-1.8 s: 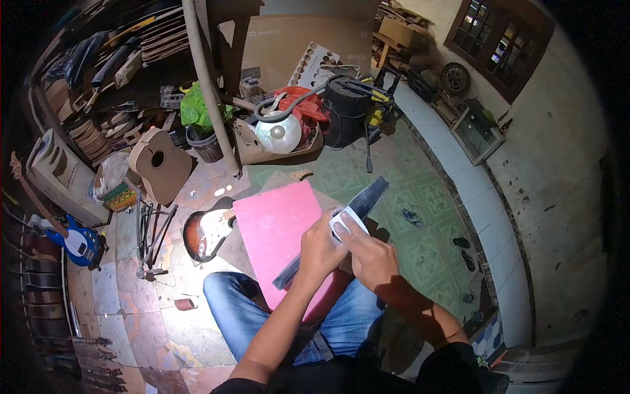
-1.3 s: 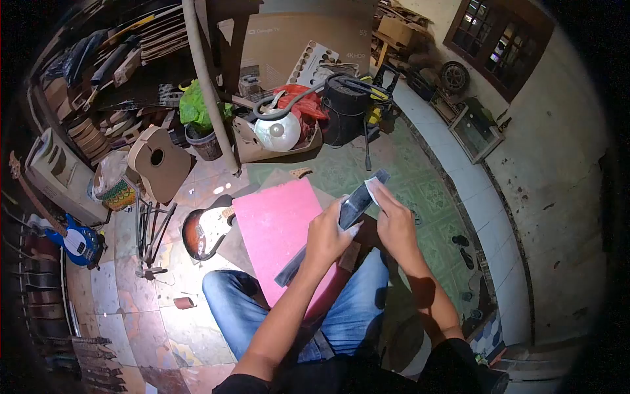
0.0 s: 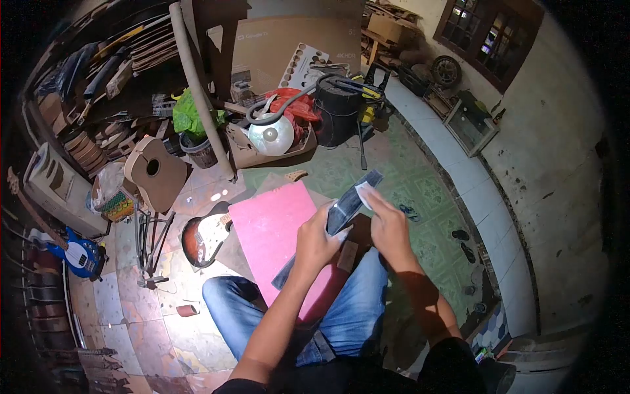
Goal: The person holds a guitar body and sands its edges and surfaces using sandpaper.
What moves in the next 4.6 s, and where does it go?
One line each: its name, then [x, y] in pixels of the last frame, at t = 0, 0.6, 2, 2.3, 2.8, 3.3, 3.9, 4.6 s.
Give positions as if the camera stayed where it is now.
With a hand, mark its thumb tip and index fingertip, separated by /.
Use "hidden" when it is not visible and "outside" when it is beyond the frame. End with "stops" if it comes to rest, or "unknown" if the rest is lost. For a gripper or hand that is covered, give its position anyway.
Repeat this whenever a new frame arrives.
dark red and black guitar body: [338, 225] [336, 228] [331, 234] [328, 239] [325, 242] [320, 244] [324, 242] [319, 236]
folded pale sandpaper: [365, 193] [376, 197] [351, 225] [342, 226] [366, 199] [339, 231] [355, 210] [348, 203]
left hand: [344, 229]/[336, 204] [345, 235]/[336, 210] [340, 241]/[331, 214] [336, 249]/[325, 220] [318, 269]/[305, 237] [315, 271]/[299, 239] [318, 274]/[301, 242] [306, 267]/[291, 241]
right hand: [377, 215]/[359, 195] [376, 211]/[367, 186] [362, 238]/[348, 220] [361, 236]/[346, 216] [375, 219]/[361, 200] [356, 245]/[338, 229] [366, 229]/[353, 212] [360, 225]/[346, 205]

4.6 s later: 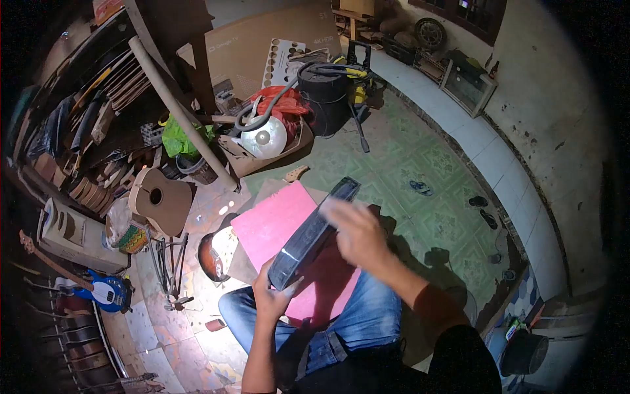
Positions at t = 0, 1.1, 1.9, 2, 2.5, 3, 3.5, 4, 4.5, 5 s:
dark red and black guitar body: [309, 244] [305, 246] [310, 240] [311, 239] [307, 241] [308, 237] [306, 238] [307, 234] [308, 231] [310, 220]
folded pale sandpaper: [329, 208] [325, 215] [342, 186] [350, 181] [320, 212] [347, 185] [330, 202] [359, 207] [354, 206] [371, 211]
left hand: [300, 279]/[281, 255] [302, 278]/[280, 254] [299, 275]/[280, 253] [301, 276]/[282, 254] [300, 276]/[280, 253] [298, 275]/[278, 252] [298, 273]/[276, 252] [292, 274]/[273, 253] [291, 270]/[271, 251] [294, 227]/[269, 211]
right hand: [347, 228]/[327, 210] [342, 230]/[320, 214] [355, 202]/[338, 185] [360, 196]/[345, 177] [343, 226]/[319, 210] [359, 205]/[343, 183] [347, 222]/[325, 205] [370, 208]/[360, 172] [361, 209]/[345, 175] [372, 226]/[364, 211]

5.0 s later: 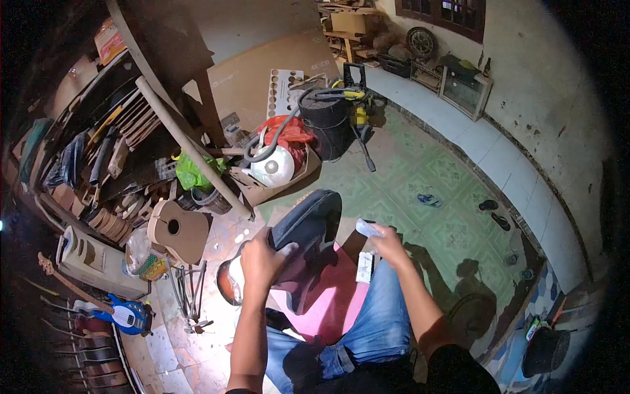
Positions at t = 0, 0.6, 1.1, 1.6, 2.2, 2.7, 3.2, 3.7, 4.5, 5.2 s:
dark red and black guitar body: [307, 241] [312, 253] [314, 257] [313, 262] [313, 262] [312, 261] [319, 260] [319, 258] [320, 251] [319, 246]
folded pale sandpaper: [368, 229] [345, 223] [345, 229] [342, 237] [337, 247] [318, 271] [361, 222] [360, 225] [362, 212] [358, 229]
left hand: [292, 248]/[271, 236] [314, 264]/[291, 253] [319, 269]/[296, 257] [317, 270]/[299, 258] [318, 272]/[299, 257] [319, 273]/[300, 257] [322, 274]/[303, 258] [323, 274]/[301, 258] [316, 270]/[297, 256] [313, 265]/[289, 250]
right hand: [370, 242]/[363, 229] [354, 231]/[340, 215] [351, 238]/[338, 226] [346, 248]/[333, 235] [342, 255]/[328, 243] [330, 278]/[313, 268] [363, 228]/[352, 215] [363, 228]/[352, 216] [363, 217]/[353, 205] [356, 232]/[343, 205]

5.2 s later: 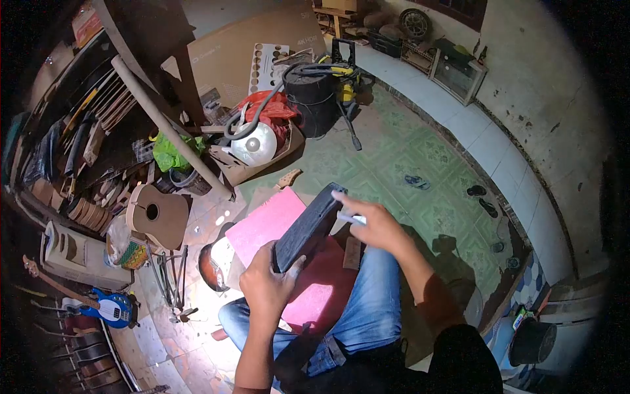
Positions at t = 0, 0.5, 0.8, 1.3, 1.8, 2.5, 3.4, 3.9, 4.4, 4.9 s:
dark red and black guitar body: [309, 238] [304, 239] [283, 255] [265, 286] [270, 297] [279, 295] [279, 302] [285, 305] stops
folded pale sandpaper: [351, 218] [357, 191] [335, 196] [293, 243] [279, 261] [290, 267] [285, 287] [282, 287] [287, 281] [286, 273]
left hand: [302, 260]/[275, 244] [287, 263]/[260, 249] [265, 299]/[237, 286] [259, 303]/[229, 276] [271, 310]/[242, 285] [283, 302]/[253, 277] [279, 323]/[253, 293] [283, 332]/[258, 297] [286, 334]/[259, 301] [286, 335]/[260, 302]
right hand: [349, 221]/[336, 191] [356, 199]/[351, 189] [335, 206]/[328, 192] [303, 251]/[281, 235] [305, 276]/[274, 264] [317, 282]/[288, 270] [313, 301]/[278, 290] [314, 304]/[279, 294] [310, 298]/[279, 293] [303, 295]/[281, 294]

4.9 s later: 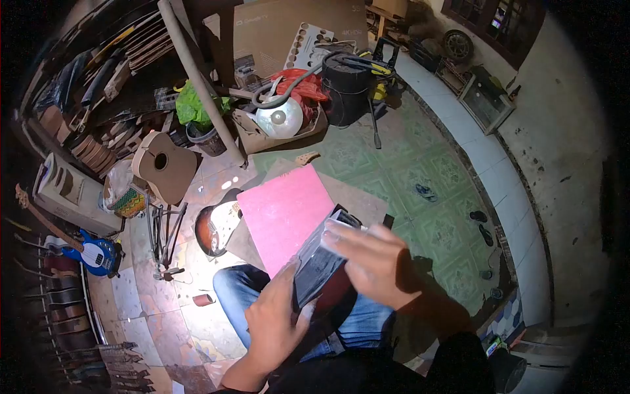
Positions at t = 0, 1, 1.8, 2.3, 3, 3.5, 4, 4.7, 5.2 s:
dark red and black guitar body: [320, 270] [311, 277] [311, 279] [313, 277] [310, 279] [309, 281] [306, 283] stops
folded pale sandpaper: [335, 235] [325, 245] [325, 265] [316, 286] [331, 249] [333, 262] [325, 267] [318, 262] [324, 257]
left hand: [310, 304]/[293, 264] [288, 319]/[276, 279] [298, 321]/[286, 281] [303, 320]/[292, 280] [300, 321]/[290, 279] [296, 319]/[282, 282] [294, 322]/[277, 286] [286, 321]/[265, 290] [291, 319]/[270, 288]
right hand: [346, 261]/[325, 256] [343, 267]/[319, 246] [346, 280]/[321, 263] [344, 298]/[315, 286] [345, 276]/[324, 253] [341, 278]/[324, 256] [342, 288]/[319, 267] [332, 282]/[314, 261] [333, 270]/[316, 249]

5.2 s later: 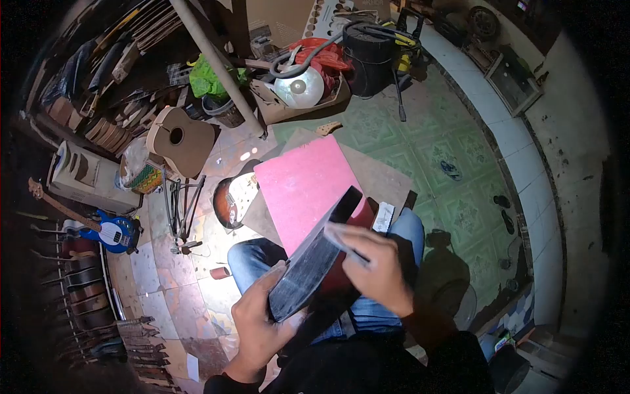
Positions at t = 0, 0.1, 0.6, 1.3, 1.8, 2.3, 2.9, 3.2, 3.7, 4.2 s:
dark red and black guitar body: [315, 266] [314, 266] [315, 273] [314, 273] [307, 264] [309, 261] [309, 262] [308, 260] [307, 262] [302, 264]
folded pale sandpaper: [340, 241] [330, 245] [330, 252] [323, 265] [334, 238] [350, 201] [349, 199] [348, 199] [329, 231] [328, 220]
left hand: [301, 306]/[279, 272] [303, 305]/[282, 271] [310, 310]/[292, 272] [300, 319]/[284, 281] [279, 316]/[265, 278] [274, 311]/[261, 274] [277, 316]/[263, 278] [278, 314]/[263, 275] [275, 315]/[261, 275] [269, 316]/[254, 278]
right hand: [349, 256]/[331, 232] [347, 269]/[326, 244] [350, 275]/[325, 258] [349, 286]/[321, 266] [342, 250]/[330, 227] [358, 219]/[347, 199] [361, 215]/[344, 195] [356, 217]/[338, 197] [343, 245]/[321, 225] [342, 238]/[322, 216]

